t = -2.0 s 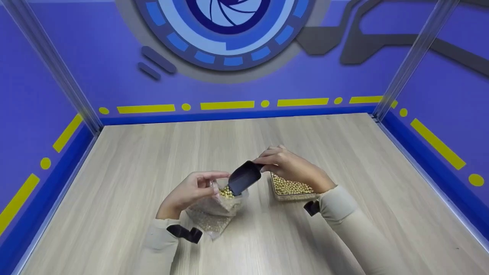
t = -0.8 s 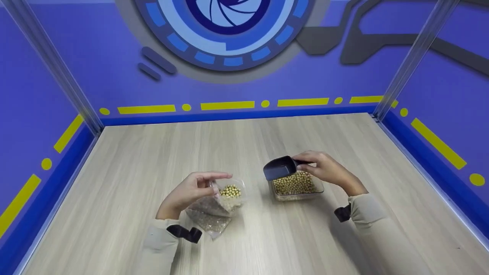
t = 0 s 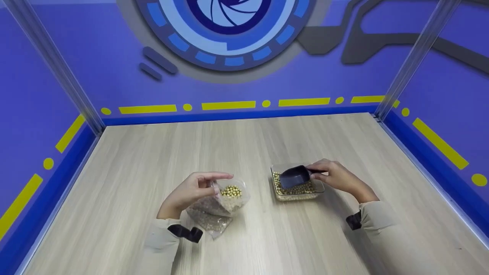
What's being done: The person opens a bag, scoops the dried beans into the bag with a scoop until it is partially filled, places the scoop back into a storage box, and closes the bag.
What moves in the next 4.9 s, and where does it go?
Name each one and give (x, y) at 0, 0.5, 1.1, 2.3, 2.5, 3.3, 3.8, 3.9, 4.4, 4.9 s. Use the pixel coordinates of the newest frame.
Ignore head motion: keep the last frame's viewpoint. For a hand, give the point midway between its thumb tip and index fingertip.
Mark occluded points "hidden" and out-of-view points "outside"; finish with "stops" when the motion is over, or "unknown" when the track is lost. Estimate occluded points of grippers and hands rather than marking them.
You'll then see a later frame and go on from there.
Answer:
clear zip bag with beans: (219, 207) (219, 207) (219, 207) (218, 206) (219, 206) (223, 204) (232, 200) (232, 200) (239, 194) (247, 188)
left hand: (227, 186) (227, 186) (228, 186) (224, 178) (222, 181) (220, 183) (225, 180) (226, 180) (229, 178) (234, 176)
right hand: (310, 175) (309, 178) (304, 169) (248, 199) (248, 199) (253, 191) (259, 184) (260, 184) (265, 175) (273, 171)

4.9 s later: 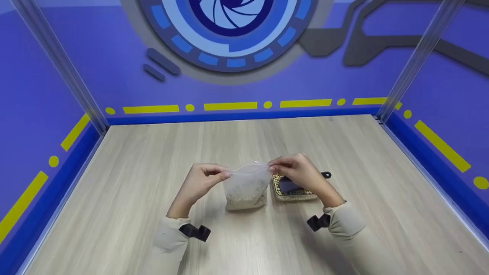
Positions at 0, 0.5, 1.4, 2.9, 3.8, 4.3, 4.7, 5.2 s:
left hand: (234, 176) (234, 173) (236, 173) (240, 174) (243, 175) stops
right hand: (272, 171) (273, 170) (273, 171) (271, 173) (268, 173) (267, 173) (264, 174) (262, 176)

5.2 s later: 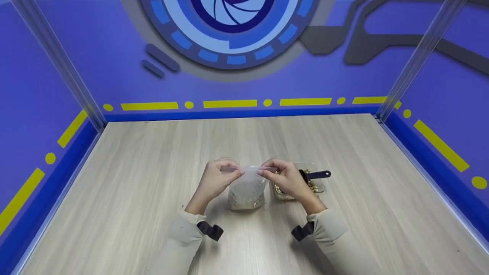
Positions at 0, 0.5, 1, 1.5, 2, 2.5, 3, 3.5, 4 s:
left hand: (246, 174) (246, 173) (242, 173) (242, 174) (242, 171) (242, 172) (238, 172) (236, 168) (231, 159)
right hand: (262, 175) (261, 174) (252, 173) (253, 174) (257, 173) (260, 173) (267, 172) (268, 169) (270, 162)

